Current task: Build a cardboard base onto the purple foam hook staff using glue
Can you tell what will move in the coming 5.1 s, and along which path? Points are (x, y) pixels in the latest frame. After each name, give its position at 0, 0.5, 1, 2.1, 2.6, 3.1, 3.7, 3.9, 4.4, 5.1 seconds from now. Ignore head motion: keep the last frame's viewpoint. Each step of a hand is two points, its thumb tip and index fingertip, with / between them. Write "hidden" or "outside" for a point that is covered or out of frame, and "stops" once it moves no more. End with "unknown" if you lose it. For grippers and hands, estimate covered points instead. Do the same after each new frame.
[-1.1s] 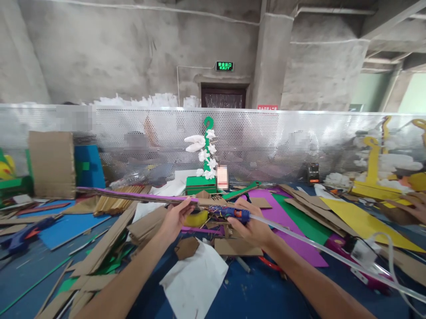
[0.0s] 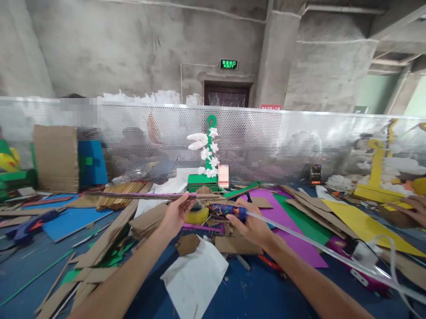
blue hot glue gun: (233, 212) (242, 209) (244, 209) (243, 209) (236, 213) (237, 211) (237, 210) (237, 210) (239, 210) (242, 207)
right hand: (229, 214)/(237, 217) (236, 210)/(239, 216) (237, 210)/(242, 214) (236, 212)/(243, 216) (232, 217)/(237, 218) (232, 213)/(237, 217) (231, 213)/(237, 218) (232, 213)/(235, 218) (234, 212)/(242, 219) (237, 209)/(244, 216)

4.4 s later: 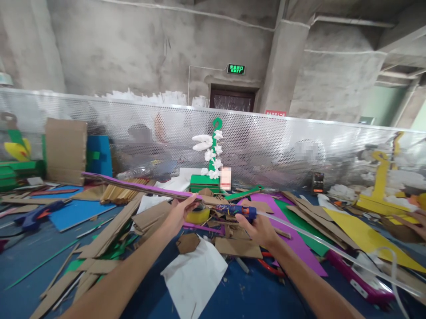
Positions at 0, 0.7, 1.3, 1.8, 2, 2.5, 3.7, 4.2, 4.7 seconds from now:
purple hook staff with cardboard base: (165, 192) (166, 193) (164, 193) (160, 193) (160, 192) (159, 190) (158, 189) stops
blue hot glue gun: (242, 212) (244, 209) (250, 205) (252, 206) (253, 207) (265, 203) (259, 226) stops
left hand: (197, 195)/(194, 195) (195, 195)/(192, 195) (191, 193)/(190, 192) (185, 190)/(185, 189) stops
right hand: (236, 213)/(243, 221) (239, 211)/(245, 218) (244, 208)/(249, 214) (244, 208)/(249, 214) (244, 220)/(247, 224) (253, 207)/(257, 211) (199, 257)/(203, 246) (190, 253)/(195, 248) (187, 260)/(188, 238)

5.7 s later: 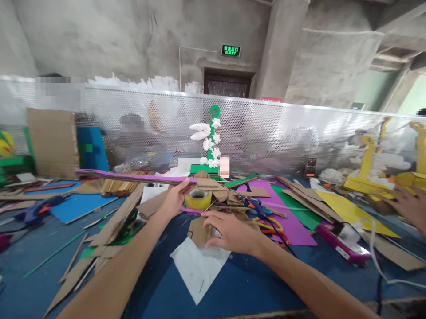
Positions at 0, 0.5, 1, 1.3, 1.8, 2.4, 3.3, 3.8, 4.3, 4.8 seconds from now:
purple hook staff with cardboard base: (158, 179) (158, 180) (157, 179) (163, 178) (181, 177) (185, 177) (193, 179) (192, 179) stops
small polygonal cardboard piece: (199, 232) (193, 247) (190, 246) (197, 228) (232, 180) (226, 191) (235, 198) (234, 195) (235, 190) (234, 191)
left hand: (190, 180)/(188, 180) (192, 181)/(189, 181) (192, 181)/(189, 181) (192, 182)/(190, 181) (196, 187)/(198, 182) (204, 191)/(207, 186) (209, 195)/(215, 190) (208, 194)/(214, 189) (206, 190)/(211, 187) (206, 190)/(210, 186)
right hand: (206, 250)/(204, 231) (198, 266)/(192, 236) (194, 255)/(192, 249) (200, 231)/(198, 228) (236, 179)/(235, 175) (232, 189)/(227, 187) (240, 196)/(230, 191) (241, 196)/(228, 189) (244, 184)/(233, 179) (244, 186)/(239, 178)

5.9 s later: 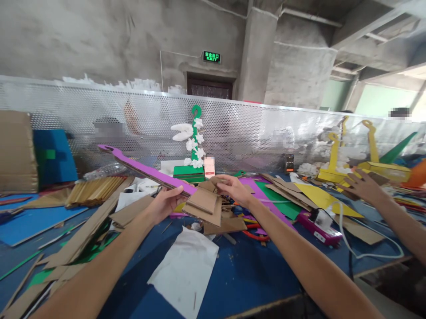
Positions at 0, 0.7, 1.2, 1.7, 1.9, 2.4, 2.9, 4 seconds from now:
purple hook staff with cardboard base: (160, 177) (168, 180) stops
small polygonal cardboard piece: (210, 185) (213, 193) (216, 198) stops
left hand: (184, 188)/(188, 185) (186, 192)/(192, 187) (191, 198)/(197, 192) (191, 201)/(198, 193) (191, 203)/(198, 194) (191, 202)/(198, 194) (191, 201)/(199, 195) (189, 199)/(197, 193)
right hand: (216, 186)/(213, 179) (221, 194)/(218, 190) (225, 201)/(212, 192) (226, 201)/(212, 193) (227, 203)/(213, 197) (229, 204)/(214, 195) (227, 204)/(214, 196) (226, 201)/(214, 194)

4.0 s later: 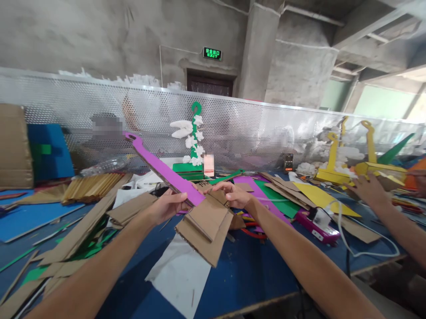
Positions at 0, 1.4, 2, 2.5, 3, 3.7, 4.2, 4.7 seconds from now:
purple hook staff with cardboard base: (170, 176) (140, 171) (147, 171) (143, 174) (143, 174) (141, 175) (140, 175) (116, 166)
small polygonal cardboard piece: (218, 198) (205, 196) (202, 198) (195, 188) (195, 187) (196, 188) (196, 187) (204, 184)
left hand: (188, 196)/(196, 190) (178, 178)/(177, 178) (184, 180)/(182, 181) (177, 178)/(176, 178) (176, 177)/(174, 177) (176, 178)/(175, 178) (176, 178)/(174, 177) (180, 173)/(171, 175)
right hand: (226, 199)/(214, 192) (205, 188)/(203, 186) (201, 191)/(200, 189) (195, 204)/(197, 169) (194, 206)/(194, 169) (196, 203)/(195, 171) (197, 203)/(196, 172) (202, 200)/(206, 167)

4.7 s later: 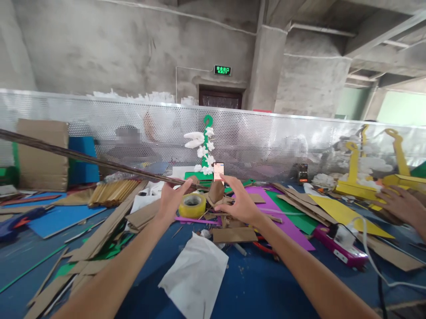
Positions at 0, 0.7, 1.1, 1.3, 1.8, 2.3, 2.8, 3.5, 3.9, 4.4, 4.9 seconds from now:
purple hook staff with cardboard base: (140, 173) (138, 174) (139, 179) (139, 178) (150, 179) (161, 180) (155, 178) (161, 156) (181, 158) (190, 169) (193, 167)
small polygonal cardboard piece: (216, 192) (217, 195) (218, 194) (218, 194) (206, 186) (208, 197) (211, 190) (214, 193) (218, 198) (218, 205) (220, 206)
left hand: (194, 181)/(185, 183) (198, 185)/(184, 186) (198, 186)/(185, 187) (198, 185)/(186, 187) (188, 182)/(185, 182) (191, 185)/(189, 184) (190, 183)/(187, 183) (193, 181)/(189, 183) (191, 181)/(184, 187) (197, 190)/(191, 191) (200, 187)/(195, 189)
right hand: (214, 208)/(218, 176) (214, 204)/(213, 183) (216, 204)/(214, 183) (215, 204)/(214, 184) (218, 204)/(225, 171) (211, 214)/(215, 182) (215, 209)/(218, 178) (220, 200)/(213, 193) (220, 197)/(213, 195) (219, 201)/(216, 202) (220, 201)/(217, 203)

